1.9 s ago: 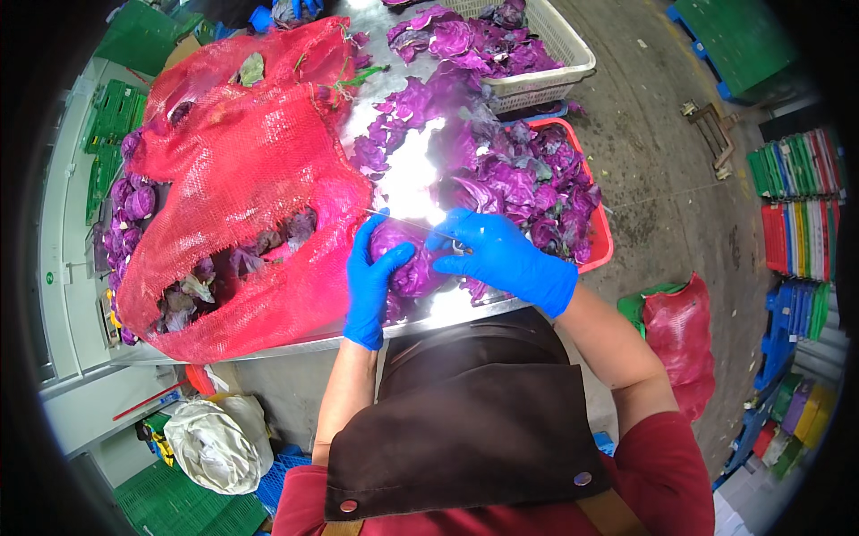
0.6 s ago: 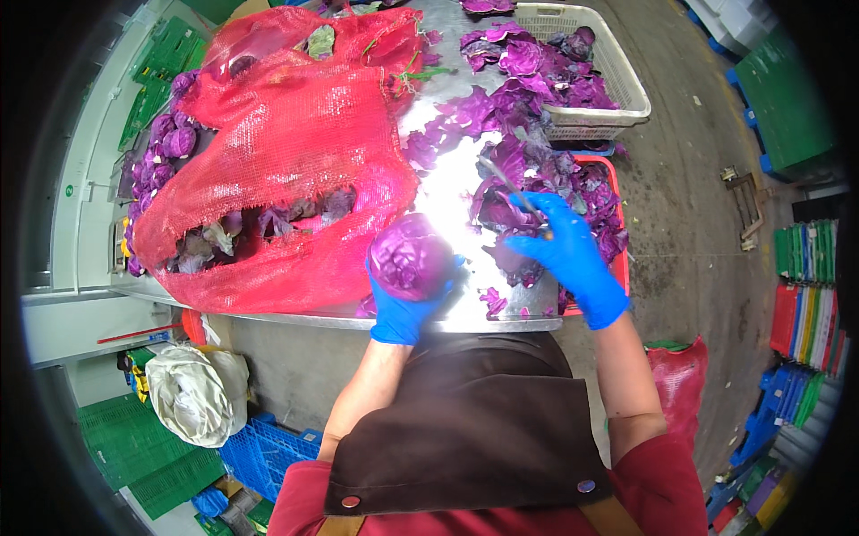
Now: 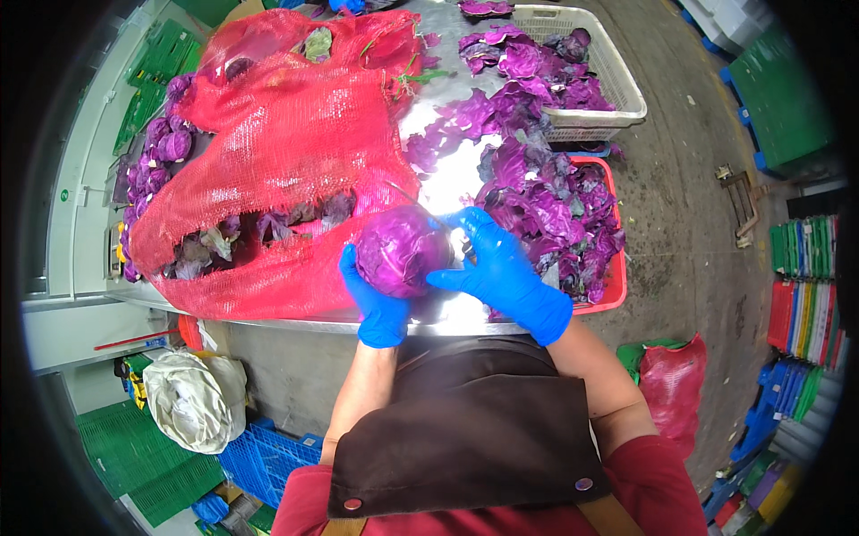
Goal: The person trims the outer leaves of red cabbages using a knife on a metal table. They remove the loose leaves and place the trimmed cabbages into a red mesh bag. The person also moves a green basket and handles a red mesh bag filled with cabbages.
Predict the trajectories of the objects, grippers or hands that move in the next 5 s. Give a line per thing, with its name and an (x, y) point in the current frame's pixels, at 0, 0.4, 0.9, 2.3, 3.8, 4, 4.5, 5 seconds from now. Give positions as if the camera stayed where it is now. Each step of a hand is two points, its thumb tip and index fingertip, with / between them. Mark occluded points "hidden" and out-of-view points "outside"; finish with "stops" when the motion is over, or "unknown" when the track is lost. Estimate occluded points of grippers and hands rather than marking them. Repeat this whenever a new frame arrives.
knife: (432, 216) (458, 233) (477, 203) (340, 214) (546, 216) (522, 223) (292, 221) (215, 116)
peeled red cabbage: (401, 252) (420, 248) (406, 248) (315, 254) (155, 304) (151, 312) (129, 254) hidden
left hand: (345, 246)/(382, 221) (368, 239)/(401, 219) (355, 240)/(399, 216) (277, 250)/(322, 220) (140, 327)/(144, 298) (141, 329)/(142, 310) (137, 281)/(146, 271) (186, 190)/(177, 185)
right hand: (431, 275)/(441, 224) (435, 275)/(456, 243) (460, 251)/(469, 208) (331, 269)/(344, 235) (523, 223)/(525, 216) (505, 231)/(506, 224) (290, 230)/(286, 210) (223, 131)/(221, 97)

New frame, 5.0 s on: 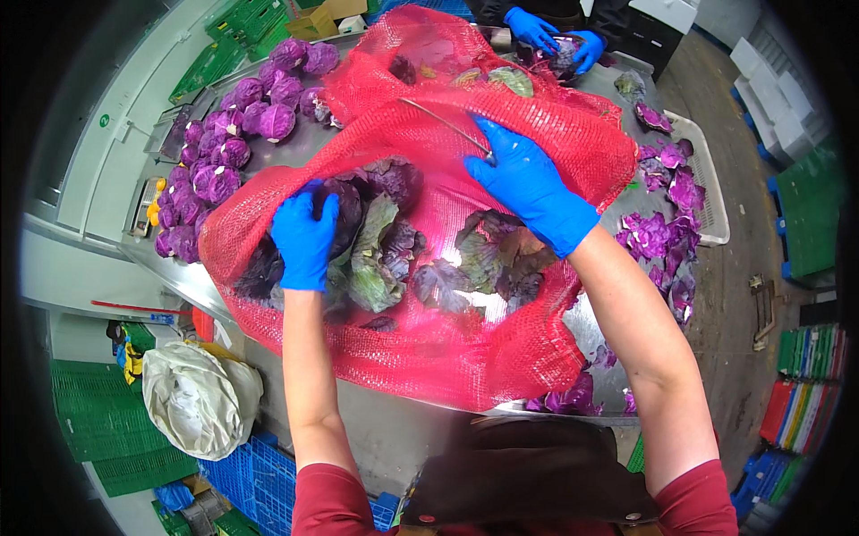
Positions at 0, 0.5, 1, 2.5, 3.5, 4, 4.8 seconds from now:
knife: (456, 131) (437, 170) (360, 186) (677, 365) (659, 372) (670, 366) (685, 363)
large leafy red cabbage: (330, 214) (327, 237) (338, 233) (666, 346) (647, 362) (611, 371) (626, 356)
left hand: (333, 199)/(316, 184) (345, 269)/(330, 253) (301, 237)/(284, 222) (667, 363)/(675, 317) (649, 397)/(659, 349) (614, 381)/(600, 332) (614, 382)/(593, 359)
right hand: (467, 161)/(473, 111) (430, 207)/(432, 184) (346, 229)/(355, 195) (671, 377)/(675, 370) (651, 384)/(679, 350) (663, 366)/(666, 353) (682, 372)/(683, 361)

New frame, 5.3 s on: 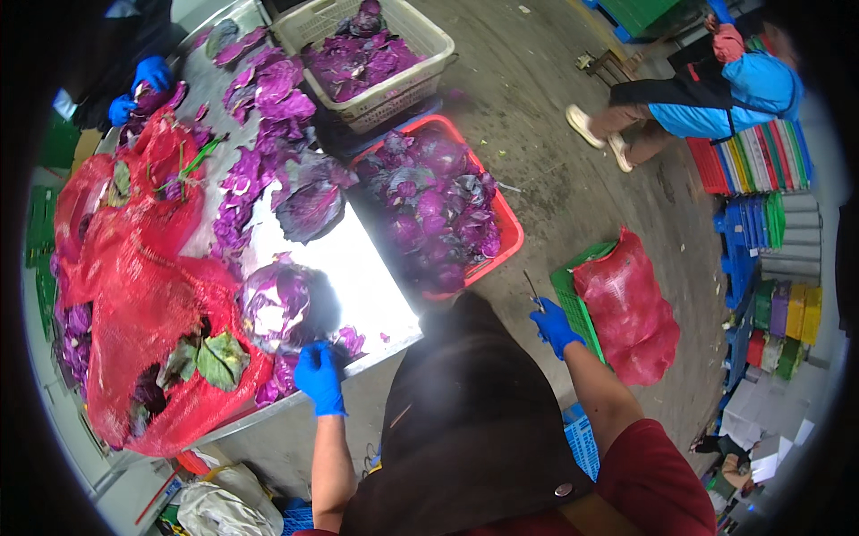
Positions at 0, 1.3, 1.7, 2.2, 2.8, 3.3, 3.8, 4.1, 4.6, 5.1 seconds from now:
knife: (534, 293) (502, 241) (520, 238) (542, 235) (322, 236) (322, 286) (310, 270) (303, 259) (296, 260) (289, 260)
large leafy red cabbage: (286, 307) (286, 307) (286, 307) (286, 307) (286, 307) (290, 292) (293, 269) (284, 294) (284, 271) (275, 292)
left hand: (324, 348)/(325, 346) (322, 344)/(322, 351) (333, 343)/(330, 351) (336, 345)/(335, 357) (340, 377)/(337, 371) (309, 323)/(247, 277) (295, 302)/(256, 244) (275, 328)/(250, 254) (297, 300)/(244, 255) (270, 326)/(237, 254)
right hand: (531, 313)/(533, 301) (499, 246)/(503, 243) (525, 274)/(529, 274) (536, 244)/(535, 239) (306, 262)/(310, 231) (312, 303)/(327, 268) (302, 240)/(321, 233) (300, 275)/(315, 239) (287, 251)/(305, 230) (283, 268)/(293, 224)

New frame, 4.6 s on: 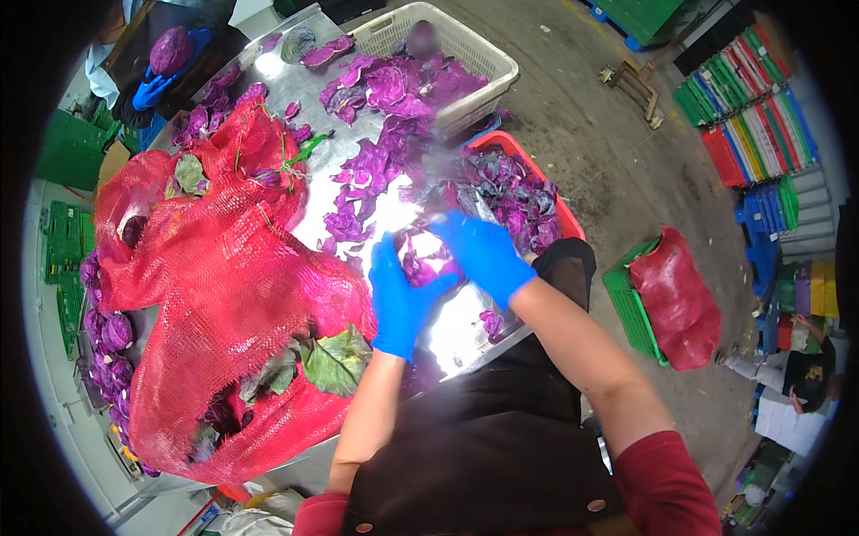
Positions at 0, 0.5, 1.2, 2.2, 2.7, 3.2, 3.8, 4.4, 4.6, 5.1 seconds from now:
knife: (457, 240) (450, 241) (486, 221) (486, 210) (436, 229) (504, 243) (444, 185) (474, 276) (478, 253) (466, 265)
large leafy red cabbage: (427, 257) (424, 276) (425, 276) (423, 279) (424, 263) (421, 271) (431, 267) (443, 280) (442, 288) (439, 296)
left hand: (455, 280)/(391, 238) (429, 307)/(389, 235) (445, 299)/(385, 240) (434, 310)/(387, 244) (445, 276)/(387, 235) (422, 298)/(386, 237) (453, 291)/(404, 240) (456, 306)/(415, 254) (456, 316)/(417, 260) (456, 325)/(417, 270)
right hand: (442, 234)/(449, 218) (446, 247)/(452, 207) (464, 237)/(482, 220) (486, 235)/(500, 221) (434, 247)/(439, 222) (494, 269)/(505, 266) (447, 197)/(450, 190) (503, 287)/(504, 282) (505, 279)/(496, 271) (463, 280)/(459, 245)

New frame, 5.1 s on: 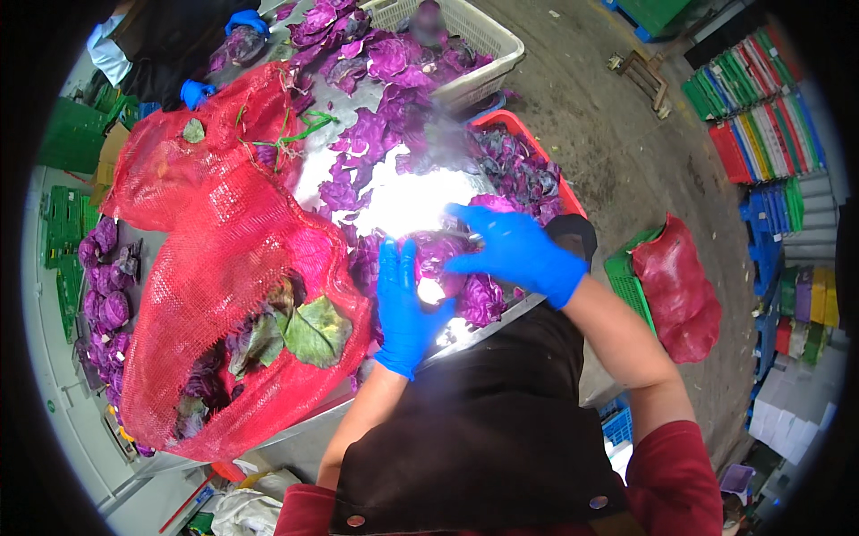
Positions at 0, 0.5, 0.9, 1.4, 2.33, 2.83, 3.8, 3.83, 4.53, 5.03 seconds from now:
knife: (459, 234) (418, 242) (431, 202) (414, 218) (447, 233) (440, 222) (430, 206) (430, 196) (471, 241) (456, 192)
large leafy red cabbage: (432, 268) (426, 280) (428, 281) (430, 280) (415, 285) (432, 299) (406, 297) (407, 300) (381, 306) (403, 297)
left hand: (449, 299)/(409, 240) (447, 314)/(409, 258) (447, 320)/(408, 266) (449, 312)/(406, 260) (441, 309)/(391, 266) (457, 322)/(396, 270) (371, 308)/(381, 284) (372, 313)/(381, 287) (350, 317)/(361, 285) (384, 310)/(365, 268)
right hand: (455, 249)/(453, 213) (427, 275)/(409, 228) (435, 220)/(436, 201) (416, 233)/(420, 217) (439, 259)/(439, 245) (456, 262)/(452, 264) (443, 241)/(439, 216) (450, 234)/(448, 210) (470, 252)/(465, 236) (457, 226)/(455, 211)

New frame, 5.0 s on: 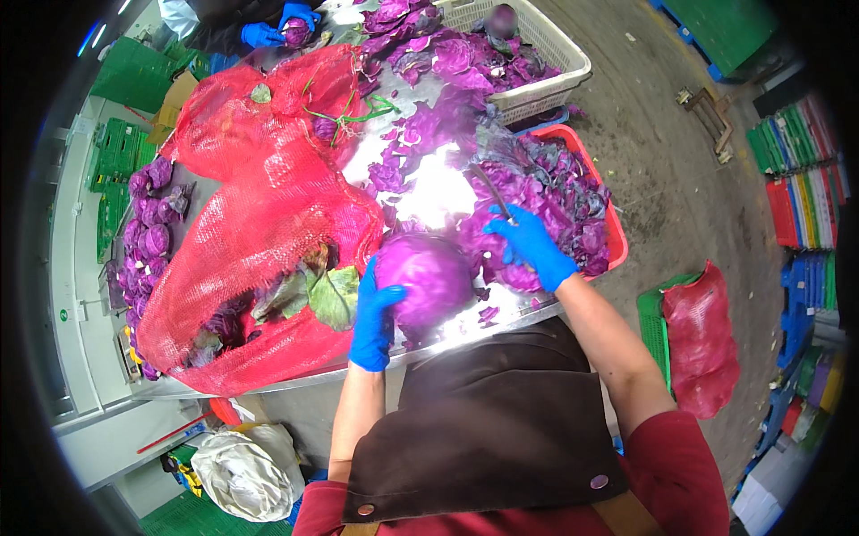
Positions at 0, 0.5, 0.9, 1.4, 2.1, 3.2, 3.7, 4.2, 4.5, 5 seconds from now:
knife: (494, 196) (480, 250) (479, 247) (482, 251) (473, 259) (497, 222) (481, 236) (527, 205) (495, 252) (444, 230)
large leafy red cabbage: (421, 281) (448, 286) (446, 288) (437, 292) (427, 282) (461, 255) (472, 254) (469, 278) stops
left hand: (400, 289)/(394, 249) (434, 290)/(423, 248) (449, 307)/(422, 251) (413, 333)/(401, 236) (476, 302)/(454, 259) (488, 273)/(439, 223) (499, 263)/(454, 219) (486, 300)/(443, 249) (490, 289)/(458, 254) (491, 295)/(434, 242)
right hand: (488, 228)/(491, 214) (467, 270)/(466, 244) (474, 268)/(474, 251) (479, 267)/(471, 244) (452, 285)/(441, 239) (495, 256)/(510, 226) (499, 260)/(509, 226) (515, 231)/(523, 217) (505, 282)/(508, 241) (457, 259)/(444, 228)

